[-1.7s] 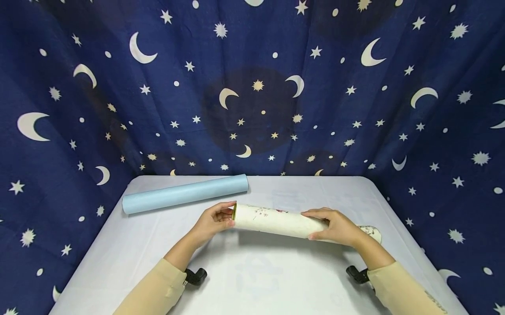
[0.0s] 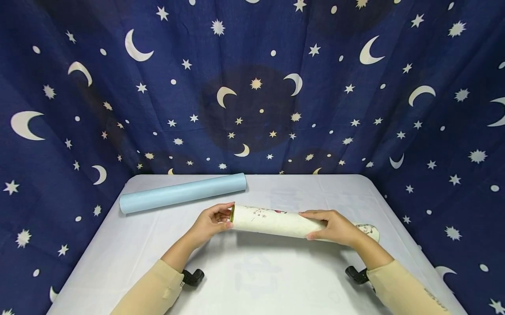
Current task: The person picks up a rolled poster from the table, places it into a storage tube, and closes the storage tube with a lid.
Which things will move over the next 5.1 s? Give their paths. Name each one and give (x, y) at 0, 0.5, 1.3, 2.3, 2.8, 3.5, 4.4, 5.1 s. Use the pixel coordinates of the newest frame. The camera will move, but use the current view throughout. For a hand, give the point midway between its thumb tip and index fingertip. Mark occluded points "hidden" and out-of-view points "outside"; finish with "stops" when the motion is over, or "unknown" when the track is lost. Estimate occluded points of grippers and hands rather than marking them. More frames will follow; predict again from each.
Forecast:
white floral storage tube: (306, 226) (306, 225) (312, 215) (318, 204) (319, 200) (317, 196) (313, 189) (312, 187)
gold metal tube lid: (233, 214) (233, 212) (238, 206) (248, 193) (251, 189) hidden hidden hidden
left hand: (242, 215) (243, 212) (234, 212) (212, 211) (203, 210) (188, 212) (175, 217) (173, 218)
right hand: (312, 227) (313, 226) (318, 217) (321, 204) (321, 199) (319, 194) (317, 189) (318, 187)

